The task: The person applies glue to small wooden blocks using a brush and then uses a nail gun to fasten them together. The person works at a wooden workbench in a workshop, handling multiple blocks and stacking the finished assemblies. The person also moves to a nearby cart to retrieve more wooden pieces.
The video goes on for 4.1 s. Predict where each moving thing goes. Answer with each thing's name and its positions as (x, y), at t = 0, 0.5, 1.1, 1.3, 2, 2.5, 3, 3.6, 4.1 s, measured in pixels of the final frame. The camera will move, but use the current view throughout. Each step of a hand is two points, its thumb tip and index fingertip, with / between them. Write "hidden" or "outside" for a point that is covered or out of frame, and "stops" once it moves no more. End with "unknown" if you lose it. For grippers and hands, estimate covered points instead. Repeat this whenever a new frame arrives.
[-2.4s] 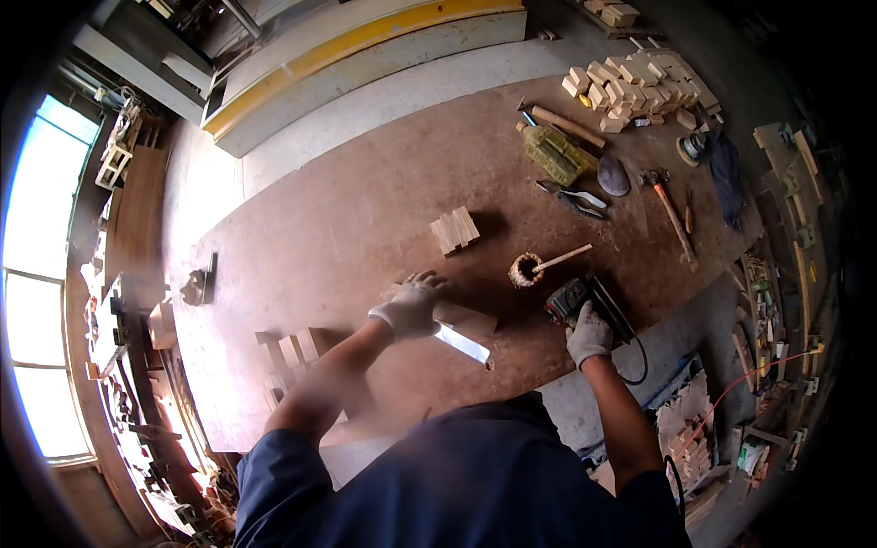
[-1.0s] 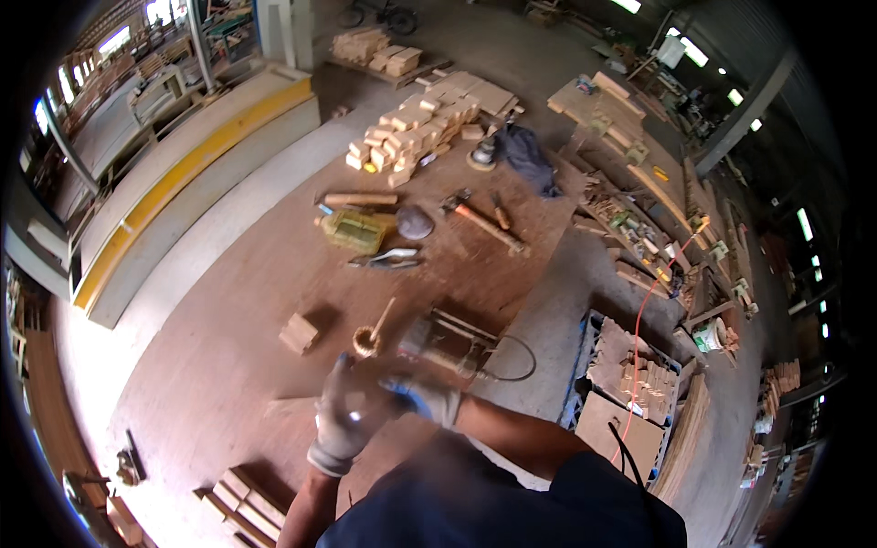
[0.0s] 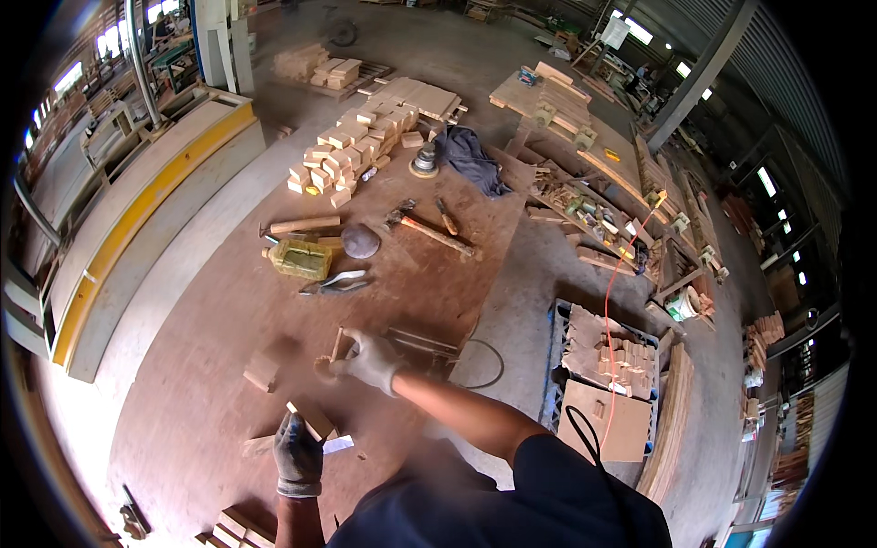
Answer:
small grooved wooden block: (310, 418) (307, 418) (313, 412) (315, 416) (318, 416) (307, 409) (315, 395) (312, 401) (309, 401)
long wooden glue brush: (337, 345) (332, 353) (325, 366) (324, 371) (335, 365) (350, 360) (350, 371) (338, 369) (338, 387)
left hand: (291, 417)/(303, 403) (289, 419)/(300, 404) (297, 416)/(308, 403) (301, 417)/(311, 406) (304, 417)/(313, 406) (299, 411)/(305, 400) (308, 399)/(316, 388) (296, 403)/(311, 389) (286, 399)/(304, 388)
right hand: (333, 366)/(345, 338) (320, 359)/(329, 360) (327, 359)/(331, 361) (329, 361)/(331, 361) (333, 364)/(335, 365) (362, 351)/(360, 350) (383, 343)/(377, 347) (375, 346)/(367, 346) (374, 362)/(368, 365)

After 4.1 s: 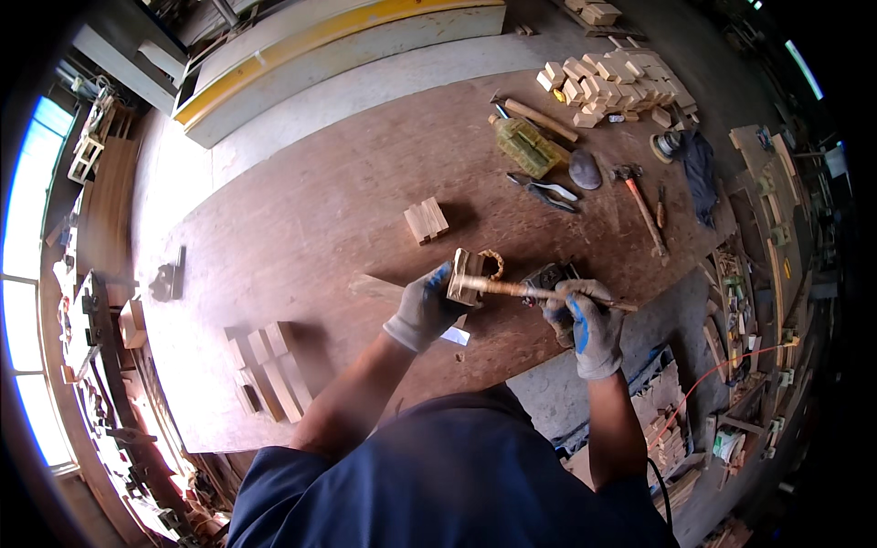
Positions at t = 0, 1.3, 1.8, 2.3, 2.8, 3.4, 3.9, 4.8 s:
small grooved wooden block: (466, 278) (462, 276) (462, 282) (459, 280) (458, 277) (452, 268) (450, 267) (423, 296)
long wooden glue brush: (544, 293) (547, 312) (557, 279) (546, 295) (550, 289) (539, 297) (526, 311) (520, 252)
left hand: (445, 262)/(469, 263) (465, 285)/(471, 271) (466, 287)/(476, 275) (471, 300)/(471, 274) (469, 294)/(469, 269) (453, 274)/(458, 257) (437, 263)/(456, 254) (423, 316)/(429, 282)
right hand: (576, 291)/(564, 288) (574, 311)/(562, 312) (595, 279)/(582, 275) (586, 285)/(572, 282) (576, 296)/(566, 290) (564, 317)/(555, 307) (546, 330)/(535, 323) (480, 318)/(496, 305)

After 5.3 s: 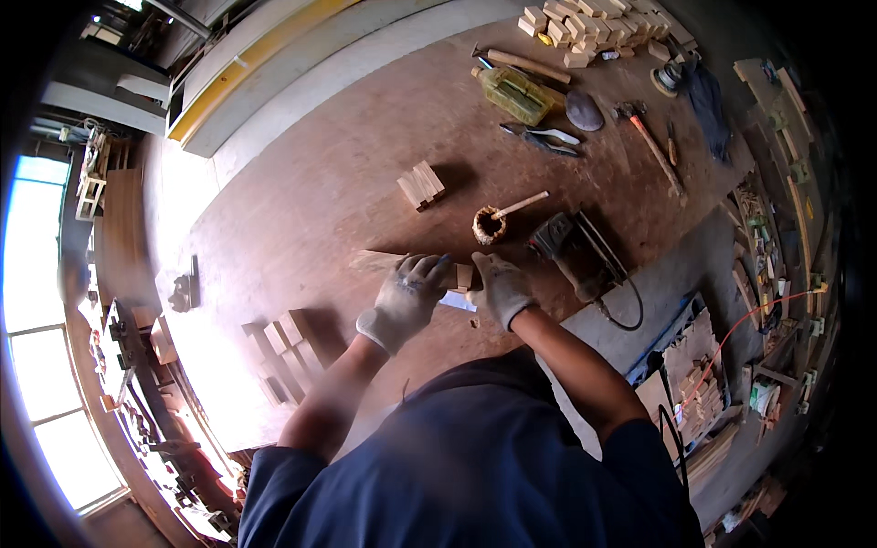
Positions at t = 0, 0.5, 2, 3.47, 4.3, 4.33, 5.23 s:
small grooved wooden block: (447, 275) (463, 275) stops
pneumatic nail gun: (578, 252) (578, 252) (571, 245) (528, 297) (522, 298) (522, 298) (532, 298)
short wooden plank: (456, 275) (407, 263) (403, 265) stops
right hand: (473, 290)/(479, 265) (506, 324)/(511, 292) (547, 280)/(564, 244) (527, 322)/(526, 314) (525, 322)/(523, 311) (525, 322)/(523, 311) (531, 321)/(529, 305)

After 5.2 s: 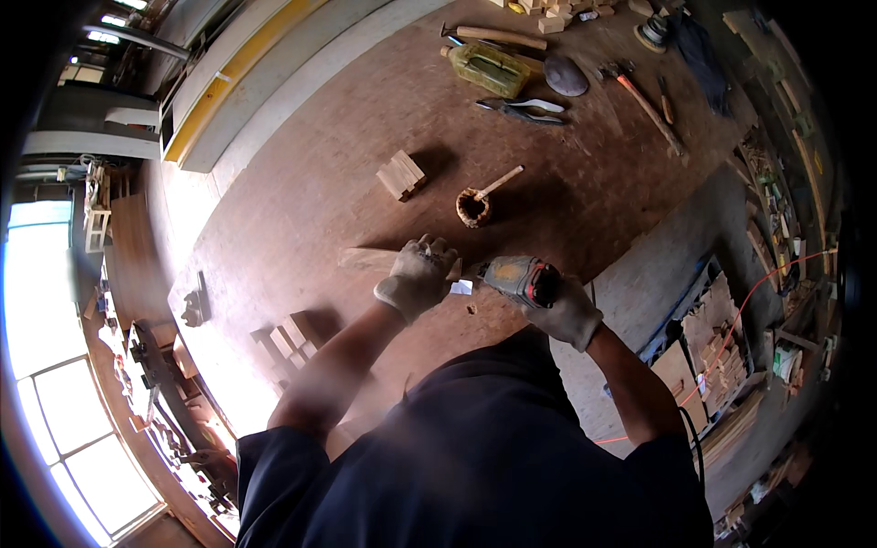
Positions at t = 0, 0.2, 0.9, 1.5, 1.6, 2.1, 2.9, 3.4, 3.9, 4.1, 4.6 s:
small grooved wooden block: (454, 267) (452, 265) (447, 257) (460, 257) (460, 258) (465, 255) (469, 251) (456, 257) (460, 258) (463, 257) (455, 257)
pneumatic nail gun: (522, 281) (531, 268) (458, 213) (423, 209) (417, 208) (399, 223) (386, 232) (384, 233) (387, 233) (389, 232) (378, 221)
short wooden plank: (384, 259) (386, 259) (405, 255) (414, 252) (414, 253) (418, 251) (422, 249) (409, 253) stops
left hand: (451, 280)/(451, 256) (451, 277)/(453, 253) (478, 270)/(475, 253) (490, 278)/(490, 267) (490, 279)/(489, 269) (485, 223)/(497, 210) (510, 242)/(514, 213) (500, 244)/(494, 207) (505, 235)/(489, 206) (504, 232)/(496, 204) (480, 256)/(488, 239)
right hand: (526, 305)/(523, 288) (533, 292)/(530, 274) (471, 244)/(475, 234) (428, 231)/(443, 222) (421, 231)/(440, 226) (404, 241)/(427, 236) (391, 241)/(407, 237) (388, 244)/(406, 239) (396, 242)/(412, 237) (396, 240)/(411, 236) (385, 251)/(413, 234)

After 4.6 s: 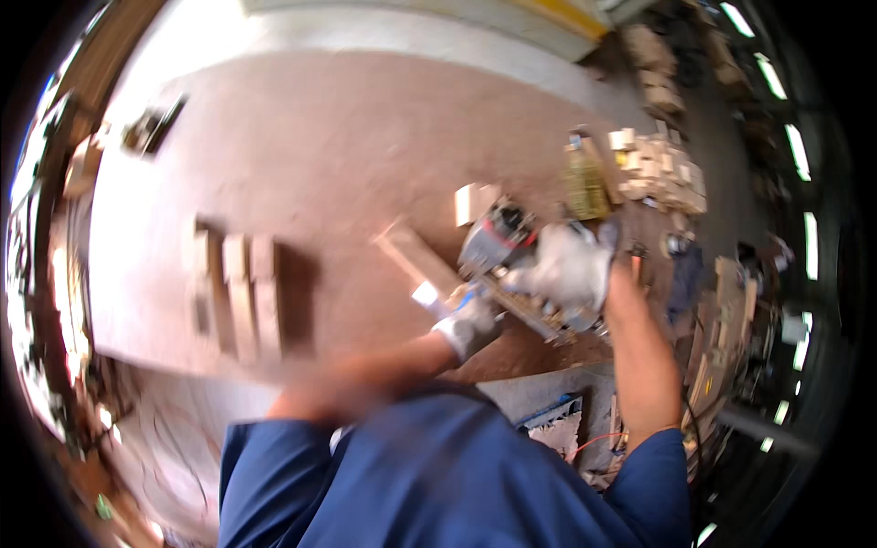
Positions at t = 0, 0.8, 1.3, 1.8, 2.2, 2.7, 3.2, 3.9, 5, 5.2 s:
small grooved wooden block: (459, 295) hidden hidden hidden (473, 283) (319, 267) (287, 266) (273, 259) (286, 286) (286, 286)
pneumatic nail gun: (507, 253) (580, 315) (550, 314) (546, 314) (547, 313) (551, 304) stops
short wooden plank: (423, 260) (431, 267) (432, 267) (433, 262) (447, 277) (315, 308) (285, 302) (272, 296) (278, 314) (278, 314)
left hand: (484, 309)/(497, 299) (454, 298)/(463, 287) (449, 295)/(461, 283) (446, 297)/(462, 284) (415, 286)/(427, 266) (314, 311)/(302, 304) (282, 299)/(275, 294) (287, 293)/(266, 269) (450, 412)/(457, 397) (490, 445)/(500, 432)
right hand: (507, 285)/(521, 283) (566, 326)/(571, 331) (529, 322)/(538, 314) (528, 323)/(541, 307) (529, 323)/(542, 307) (522, 316)/(545, 296) (521, 314)/(547, 294) (521, 305)/(540, 291) (484, 420)/(482, 423) (501, 426)/(499, 424)

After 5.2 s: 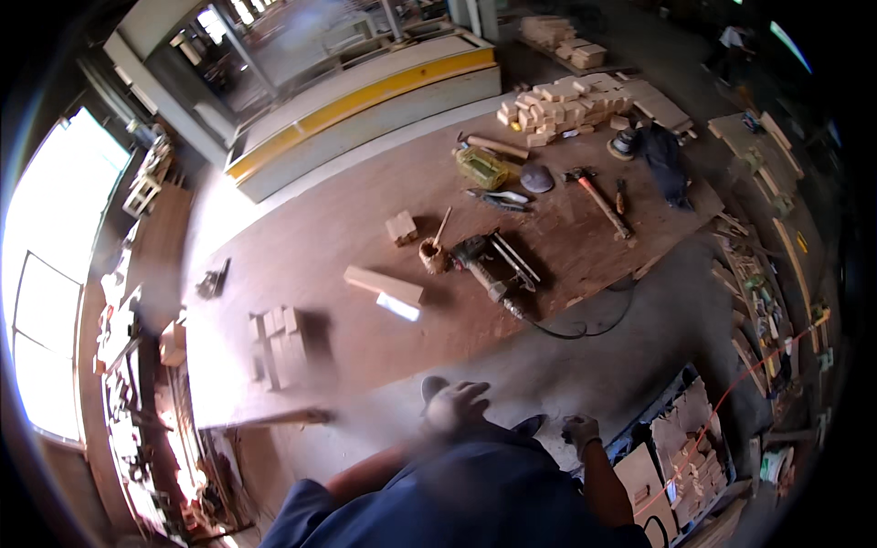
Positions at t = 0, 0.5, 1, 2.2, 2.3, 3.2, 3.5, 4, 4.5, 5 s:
left hand: (486, 407)/(490, 390) (548, 415)/(547, 406) (611, 377)/(615, 367) (739, 304)/(734, 305) (737, 298)/(734, 296) (744, 232)/(741, 228) (752, 220)/(749, 215) (735, 189)/(731, 189) (713, 158)/(707, 158) (703, 147)/(697, 149)
right hand: (566, 421)/(565, 421) (584, 455)/(583, 458) (619, 437)/(616, 442) (717, 347)/(713, 352) (724, 336)/(720, 339) (749, 249)/(745, 253) (757, 205)/(751, 207) (746, 164)/(742, 173) (718, 138)/(716, 143) (711, 124)/(709, 128)

